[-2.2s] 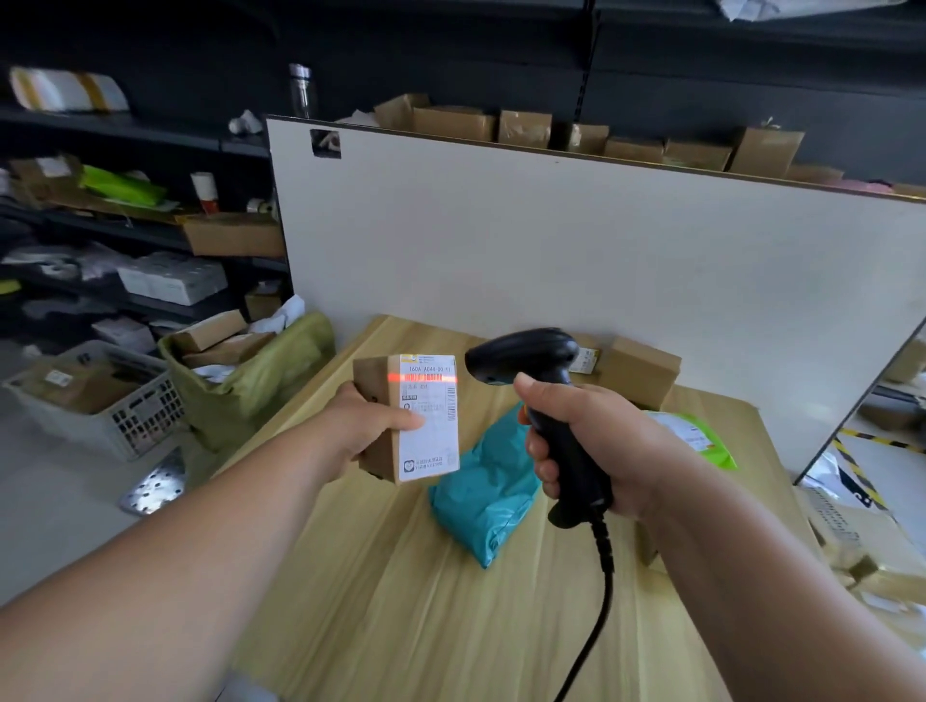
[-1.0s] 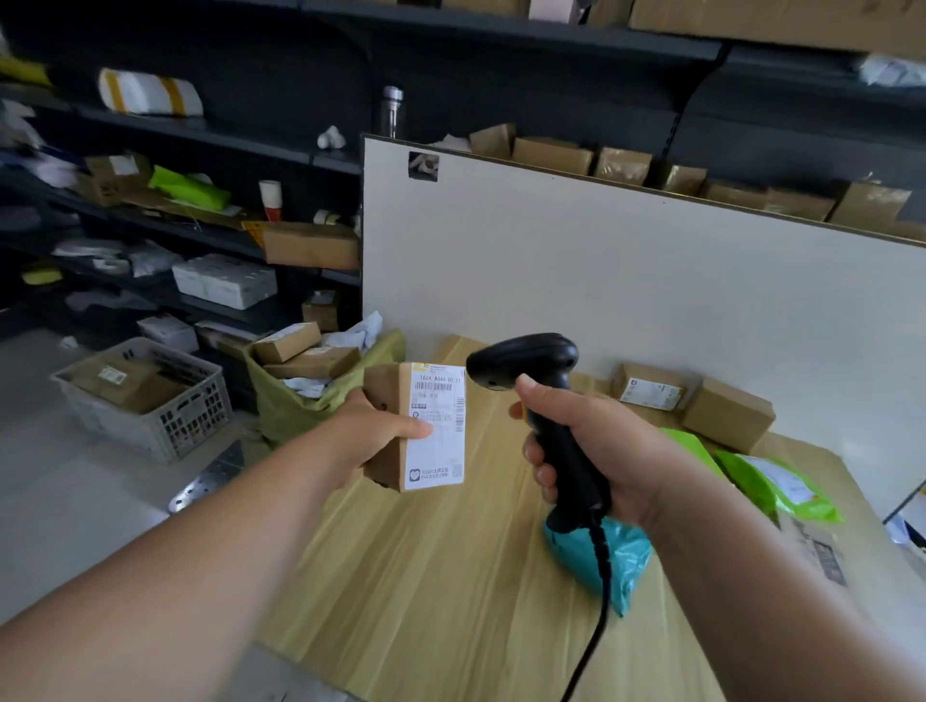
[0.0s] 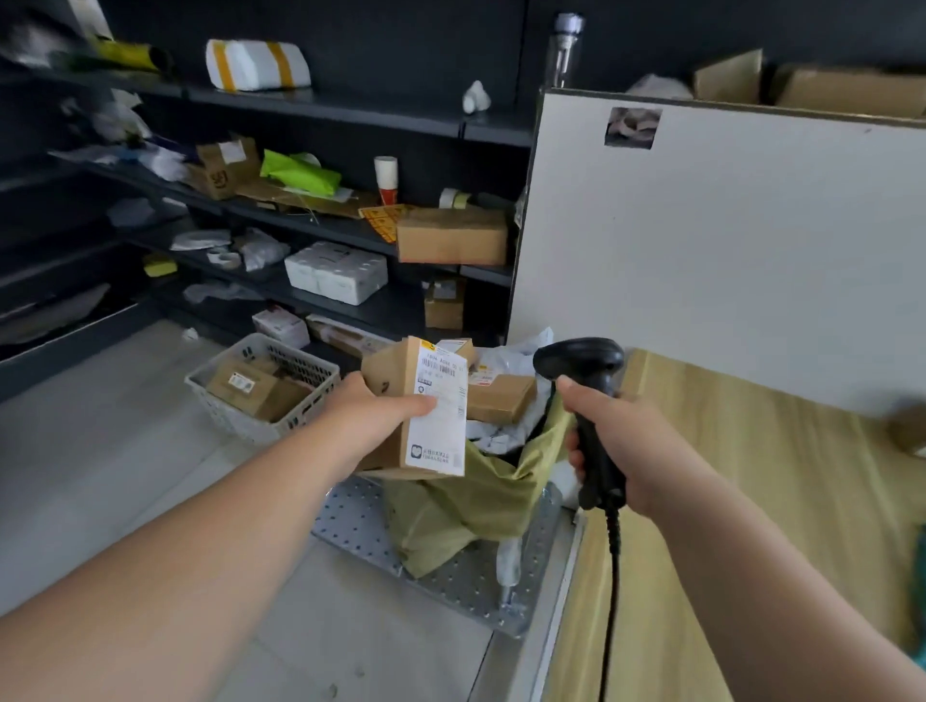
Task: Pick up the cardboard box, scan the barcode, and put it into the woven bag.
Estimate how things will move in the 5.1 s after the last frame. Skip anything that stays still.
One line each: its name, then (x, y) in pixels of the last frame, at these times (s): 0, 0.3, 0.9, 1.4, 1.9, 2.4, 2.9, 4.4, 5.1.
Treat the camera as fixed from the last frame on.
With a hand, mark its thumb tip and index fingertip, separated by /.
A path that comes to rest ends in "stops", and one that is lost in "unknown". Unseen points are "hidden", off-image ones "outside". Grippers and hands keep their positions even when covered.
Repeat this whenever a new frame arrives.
black barcode scanner: (592, 405) (557, 373) (568, 380) (844, 585) hidden hidden outside hidden outside
small cardboard box with white label: (415, 408) (451, 377) (484, 378) (464, 368) stops
left hand: (435, 395)/(390, 385) (467, 359)/(418, 339) (509, 365)/(479, 350) (690, 468)/(655, 402) outside outside outside outside outside/(888, 656)
right hand: (554, 378)/(567, 415) (529, 352)/(539, 378) (548, 361)/(553, 384) (795, 520)/(799, 562) unknown

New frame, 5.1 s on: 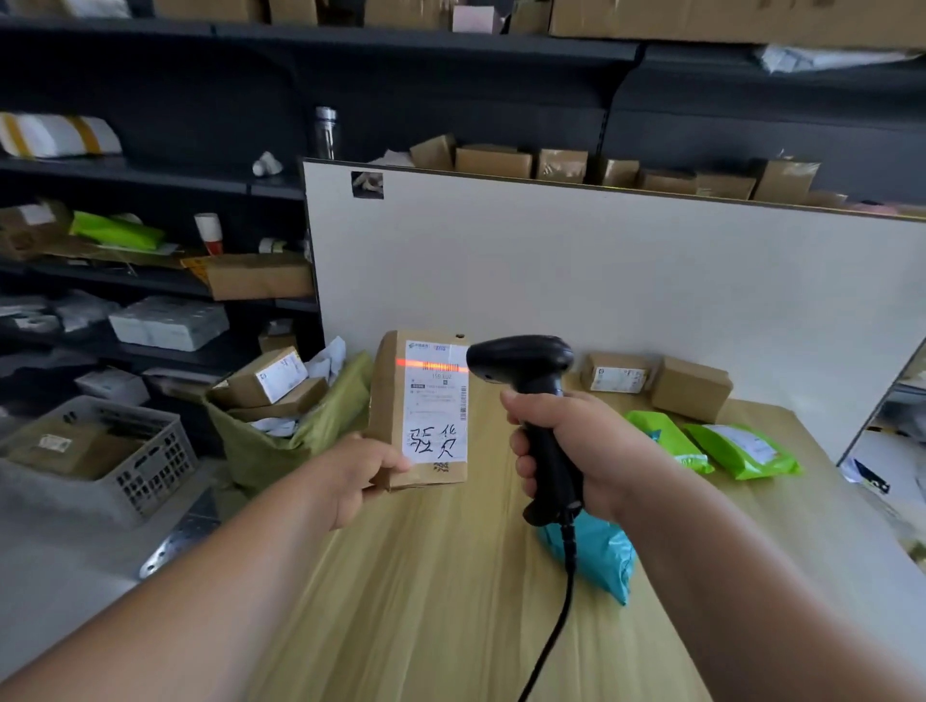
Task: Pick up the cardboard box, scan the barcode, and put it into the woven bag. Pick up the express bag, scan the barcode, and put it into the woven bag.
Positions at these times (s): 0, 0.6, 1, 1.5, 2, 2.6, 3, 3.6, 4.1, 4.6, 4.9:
black barcode scanner: (541, 411) (558, 370) (521, 349) (414, 346) (388, 355) (567, 400) (784, 472) (755, 492) (679, 473) (634, 489) (620, 439)
cardboard box with handwritten label: (422, 408) (425, 389) (385, 373) (299, 357) (308, 379) stops
teal express bag: (593, 550) (593, 550) (593, 550) (593, 550) (593, 550) (593, 550) (608, 509) (591, 486) (544, 526) (550, 524) (523, 442)
left hand: (408, 471)/(400, 446) (416, 445)/(403, 423) (380, 414)/(370, 406) (289, 363)/(275, 363) (296, 376)/(286, 376) (490, 389)/(470, 357) (669, 474)/(619, 433) (601, 480)/(601, 468) (542, 482)/(508, 489) (540, 491)/(528, 482) (515, 429)/(508, 417)
right hand: (496, 398)/(510, 419) (513, 358)/(526, 377) (483, 336)/(491, 355) (386, 338)/(396, 353) (365, 348)/(375, 362) (541, 391)/(555, 404) (748, 457)/(765, 471) (723, 481)/(737, 494) (650, 463)/(665, 475) (604, 478)/(617, 490) (588, 427)/(600, 440)

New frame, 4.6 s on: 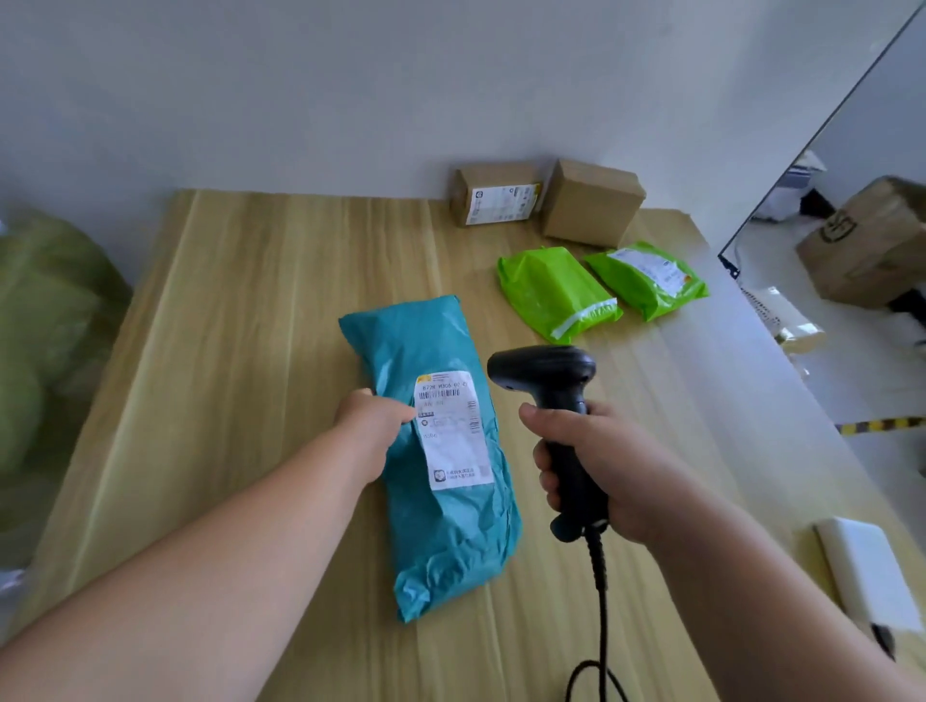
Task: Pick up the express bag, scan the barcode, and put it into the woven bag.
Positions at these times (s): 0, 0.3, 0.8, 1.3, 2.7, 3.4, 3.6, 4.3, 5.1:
black barcode scanner: (563, 424) (557, 388) (618, 399) (209, 380) outside (364, 299) (595, 326) (720, 336) (743, 331)
teal express bag: (437, 446) (368, 378) (285, 402) (40, 452) outside outside stops
lime green express bag: (556, 291) (556, 291) (556, 291) (556, 291) (556, 291) (556, 291) (556, 291) (552, 287) (555, 353)
left hand: (415, 416)/(397, 399) (348, 358)/(330, 334) (240, 350)/(212, 323) outside outside (239, 287)/(204, 213) (448, 321)/(405, 254) (598, 335)/(581, 276) (530, 344)/(551, 339)
right hand: (515, 412)/(537, 427) (490, 376)/(516, 392) (497, 395)/(528, 422) (13, 402)/(133, 396) outside (304, 291)/(340, 306) (546, 317)/(572, 329) (687, 327)/(704, 339) (704, 322)/(723, 335)

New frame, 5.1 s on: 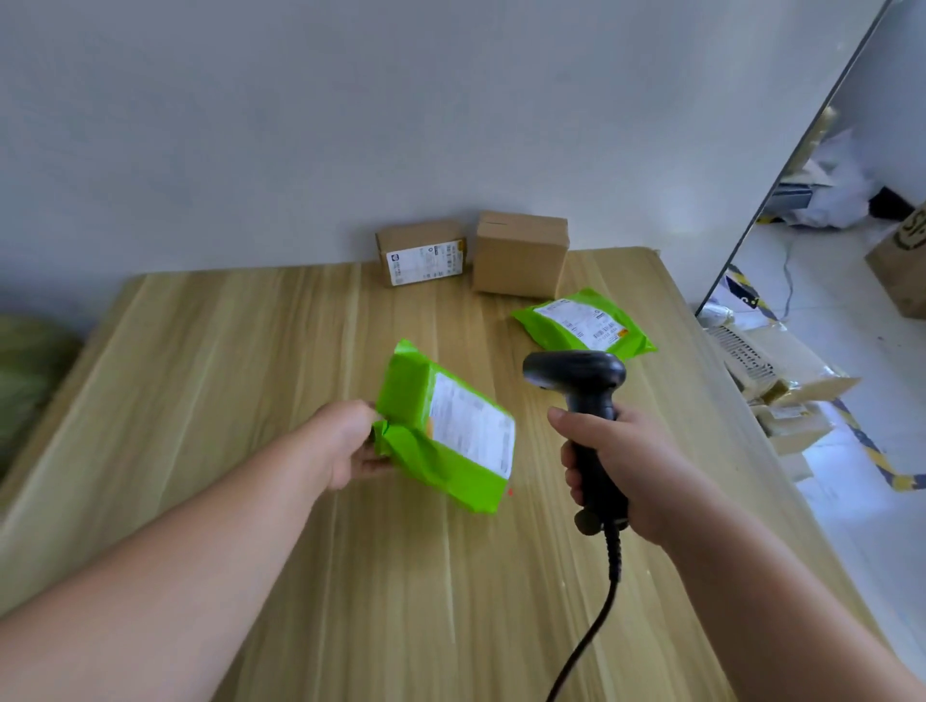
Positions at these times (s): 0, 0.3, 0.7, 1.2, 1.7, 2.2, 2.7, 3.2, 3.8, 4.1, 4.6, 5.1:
black barcode scanner: (590, 424) (578, 461) (507, 473) (445, 453) outside outside hidden outside outside outside outside outside
lime green express bag: (446, 428) (409, 490) (415, 495) (353, 441) (140, 554) (25, 552) outside outside outside outside outside outside
left hand: (386, 429)/(404, 425) (392, 461)/(356, 408) (398, 483)/(390, 482) (298, 479)/(293, 452) outside outside outside outside outside outside outside outside
right hand: (545, 413)/(569, 428) (534, 450)/(556, 463) (469, 464)/(476, 467) (400, 447)/(410, 448) outside outside unknown

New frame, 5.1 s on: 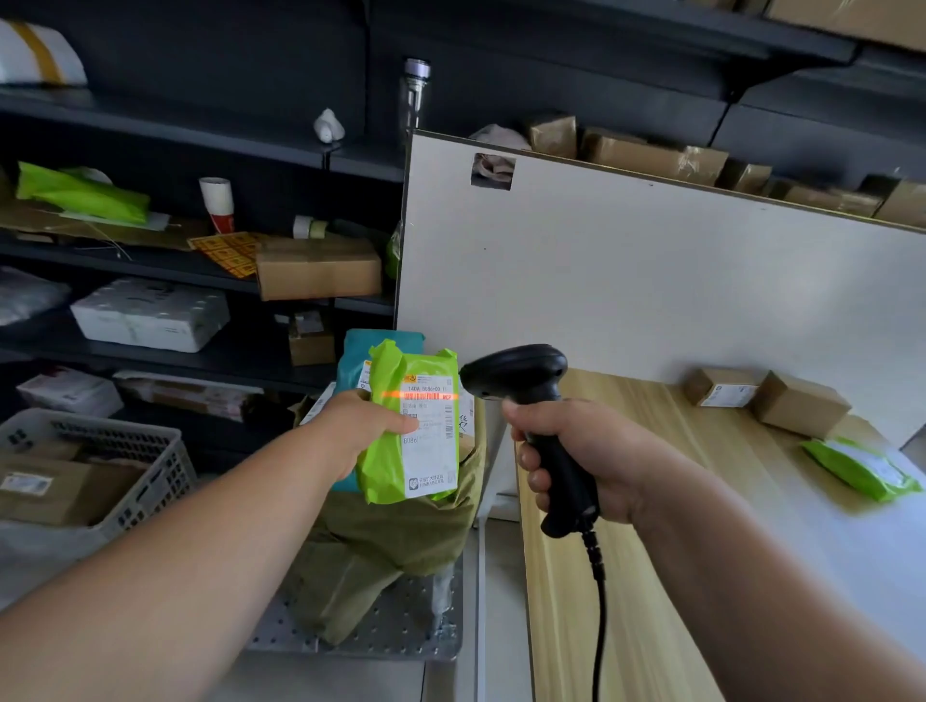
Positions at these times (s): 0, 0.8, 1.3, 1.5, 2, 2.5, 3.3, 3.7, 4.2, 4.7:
black barcode scanner: (543, 421) (527, 418) (512, 404) (523, 399) (455, 350) (371, 376) (368, 376) (354, 415) (331, 421) (354, 427)
lime green express bag: (411, 424) (406, 425) (383, 416) (369, 395) (394, 383) (377, 382) (379, 381) (362, 414) (376, 416) (399, 420)
olive green woven bag: (383, 533) (383, 533) (383, 533) (383, 533) (383, 533) (383, 533) (375, 498) (388, 486) (391, 480) (405, 475)
left hand: (418, 429)/(410, 410) (413, 427)/(402, 408) (387, 411)/(375, 400) (373, 392)/(360, 386) (392, 374)/(379, 376) (293, 388)/(274, 385) (299, 412)/(303, 387) (280, 437)/(281, 408) (291, 403)/(273, 399) (295, 416)/(303, 411)
right hand: (495, 413)/(515, 438) (483, 409)/(498, 433) (471, 388)/(485, 410) (486, 385)/(500, 402) (433, 356)/(443, 360) (358, 392)/(371, 381) (355, 395)/(370, 371) (352, 433)/(364, 409) (322, 435)/(342, 411) (345, 443)/(362, 422)

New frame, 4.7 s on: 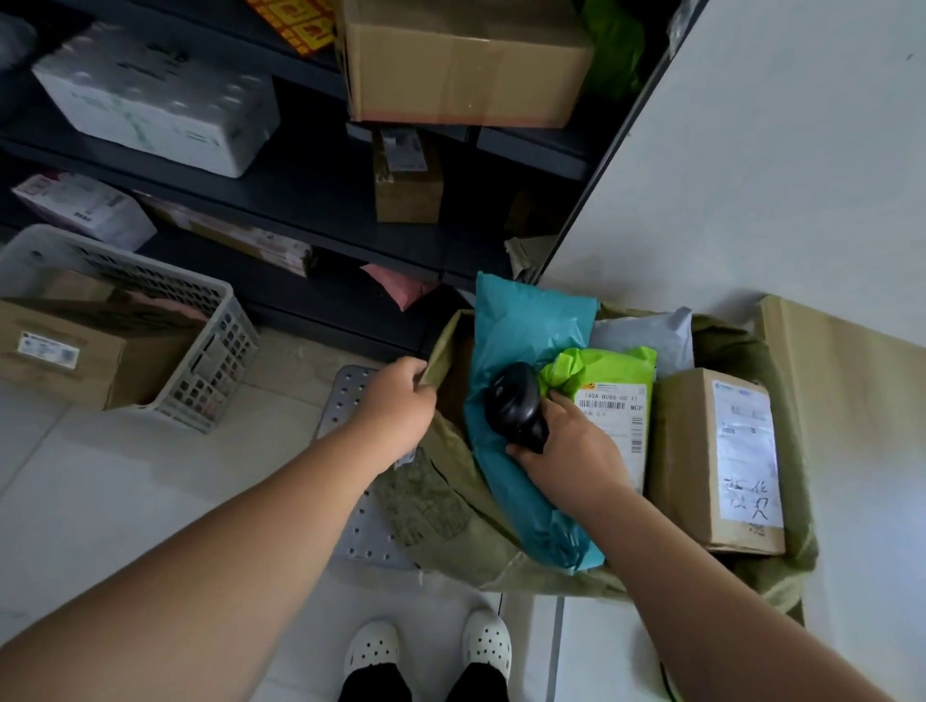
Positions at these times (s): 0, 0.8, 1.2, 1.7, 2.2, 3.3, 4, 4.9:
black barcode scanner: (518, 410) (540, 451) (504, 460) (654, 465) outside hidden outside outside
lime green express bag: (599, 412) (579, 405) (566, 412) (568, 440) stops
olive green woven bag: (586, 492) (600, 493) (596, 495) (561, 485) stops
left hand: (424, 383)/(431, 364) (450, 441)/(446, 471) (438, 451)/(435, 498) (570, 459)/(533, 379) outside outside outside outside
right hand: (506, 443)/(528, 397) (546, 490)/(559, 418) (547, 498)/(525, 437) (631, 517)/(651, 482) outside outside outside outside

